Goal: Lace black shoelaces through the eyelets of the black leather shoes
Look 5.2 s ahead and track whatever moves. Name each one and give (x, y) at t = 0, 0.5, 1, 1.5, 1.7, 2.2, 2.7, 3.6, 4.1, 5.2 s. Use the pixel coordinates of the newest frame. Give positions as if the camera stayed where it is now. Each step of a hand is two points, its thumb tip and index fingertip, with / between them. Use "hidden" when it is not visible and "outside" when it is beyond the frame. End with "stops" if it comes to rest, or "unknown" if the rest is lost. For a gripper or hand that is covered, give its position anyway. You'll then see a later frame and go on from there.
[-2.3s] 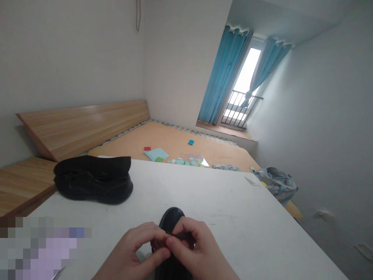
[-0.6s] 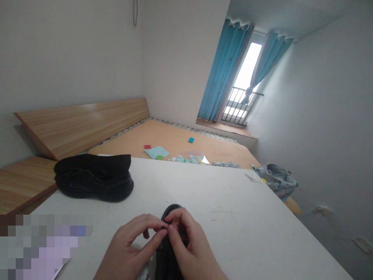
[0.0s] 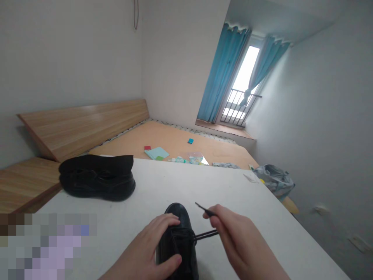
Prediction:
black leather shoe: (178, 244) (175, 252) (175, 259) (177, 266) (177, 266) (184, 262) (184, 261) (176, 264) stops
black shoelace: (204, 234) (183, 240) (191, 232) (195, 233) (188, 235) (195, 241) (194, 238) (187, 250) (178, 248) (182, 240)
left hand: (171, 258)/(179, 225) (172, 258)/(178, 224) (171, 256)/(174, 241) (169, 227)/(171, 237) (144, 198)/(136, 215) (182, 249)/(184, 256) (185, 251)/(185, 257) (159, 250)/(161, 248) (171, 240)/(167, 243) (166, 235)/(160, 251)
right hand: (207, 218)/(210, 235) (182, 236)/(192, 267) (185, 204)/(190, 221) (196, 186)/(198, 194) (222, 178)/(221, 188) (204, 262)/(204, 272) (195, 254)/(196, 253) (210, 237)/(204, 251) outside/(166, 274) (200, 231)/(188, 238)

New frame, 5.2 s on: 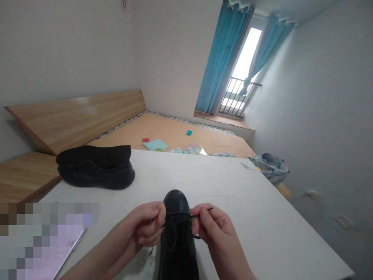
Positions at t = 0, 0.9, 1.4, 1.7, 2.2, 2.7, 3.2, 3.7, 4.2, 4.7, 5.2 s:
black shoelace: (181, 218) (170, 217) (165, 220) (169, 221) (171, 220) (173, 222) (189, 234) (187, 228) (177, 209) (171, 226) (188, 221)
left hand: (165, 214)/(160, 228) (157, 201)/(156, 208) (165, 219)/(169, 220) (158, 227)/(161, 230) (156, 227)/(156, 232) (162, 231)/(162, 236) (176, 237)/(176, 255) (174, 199)/(174, 215) (187, 209)/(180, 236) (187, 225)/(199, 229) (180, 223)/(191, 219)
right hand: (198, 210)/(186, 217) (176, 217)/(172, 218) (168, 220)/(167, 226) (181, 222)/(172, 223) (185, 233)/(174, 232) (181, 237)/(172, 236) (206, 227)/(198, 237) (217, 206)/(208, 191) (181, 208)/(175, 208) (188, 226)/(190, 229) (191, 210)/(185, 213)

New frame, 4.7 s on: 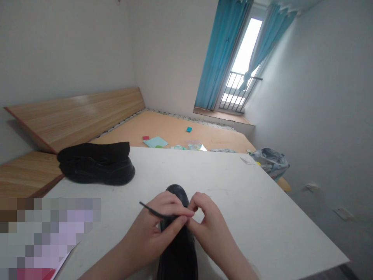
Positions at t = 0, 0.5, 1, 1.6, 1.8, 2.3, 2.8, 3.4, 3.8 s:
black shoelace: (169, 216) (182, 203) (179, 207) (177, 217) (177, 218) (177, 215) (180, 219) (182, 221) (178, 216)
left hand: (184, 214)/(195, 218) (177, 213)/(188, 209) (150, 221)/(155, 219) (169, 228)/(166, 231) (171, 222)/(166, 238) (161, 223)/(156, 248) (160, 246)/(165, 255) (173, 229)/(180, 234) (175, 224)/(173, 231)
right hand: (186, 216)/(187, 219) (188, 201)/(183, 203) (215, 199)/(212, 207) (191, 223)/(192, 226) (193, 219)/(190, 227) (198, 221)/(201, 228) (200, 212)/(192, 199) (173, 236)/(180, 240) (186, 223)/(186, 229)

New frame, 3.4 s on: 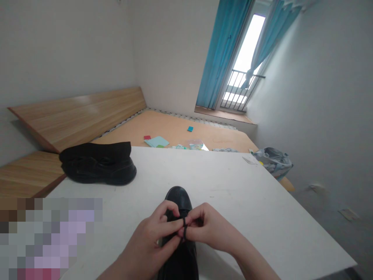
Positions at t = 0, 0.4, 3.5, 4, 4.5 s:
black leather shoe: (180, 241) (180, 241) hidden (304, 219) (304, 219)
black shoelace: (184, 226) (182, 222) (306, 200) stops
black leather shoe: (99, 170) (99, 170) (147, 197) (166, 229) (165, 228)
black insole: (99, 150) (99, 150) (166, 189) (189, 222) (192, 229)
black shoelace: hidden hidden (150, 174) (171, 189) (169, 186)
left hand: (174, 231)/(182, 236) (177, 226)/(175, 233) (163, 227)/(167, 221) (172, 232)/(179, 231) (158, 200)/(164, 190)
right hand: (175, 238)/(182, 242) (188, 224)/(188, 231) unknown

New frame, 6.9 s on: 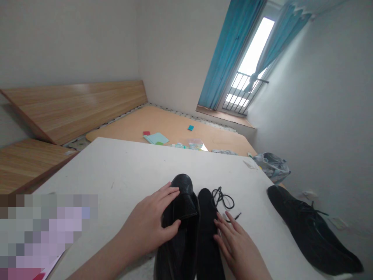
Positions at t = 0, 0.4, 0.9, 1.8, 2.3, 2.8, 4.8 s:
black leather shoe: (180, 229) (180, 233) (193, 228) (191, 228) (190, 227) (189, 228) (186, 231)
black insole: (209, 235) (214, 231) (219, 223) (227, 229) (237, 233) (228, 258) hidden
left hand: (173, 220)/(181, 193) (178, 208)/(182, 193) (191, 200)/(182, 200) (192, 207)/(190, 212) (181, 198)/(185, 206) (170, 225)/(190, 205) (168, 218)/(191, 202)
right hand: (217, 235)/(212, 222) (213, 235)/(213, 223) (219, 234)/(215, 222) (220, 232)/(213, 222) (229, 228)/(223, 219) (219, 236)/(218, 253) unknown

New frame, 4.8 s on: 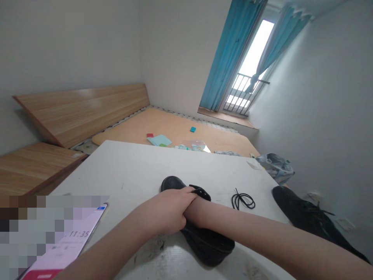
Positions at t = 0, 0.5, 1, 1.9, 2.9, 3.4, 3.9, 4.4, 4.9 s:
black leather shoe: (198, 229) (195, 220) (196, 222) (194, 221) (193, 222) (189, 215) (192, 218) (197, 211) (199, 243)
black shoelace: (242, 201) (242, 201) (242, 201) (242, 201) (242, 201) (242, 201) (242, 201) (232, 207) (220, 202)
left hand: (181, 216)/(201, 202) (182, 214)/(201, 203) (181, 214)/(200, 201) (182, 214)/(200, 202) (186, 212)/(200, 204) (195, 258)/(200, 235) (194, 257)/(196, 257) (208, 238)/(212, 246) (218, 192)/(215, 208)

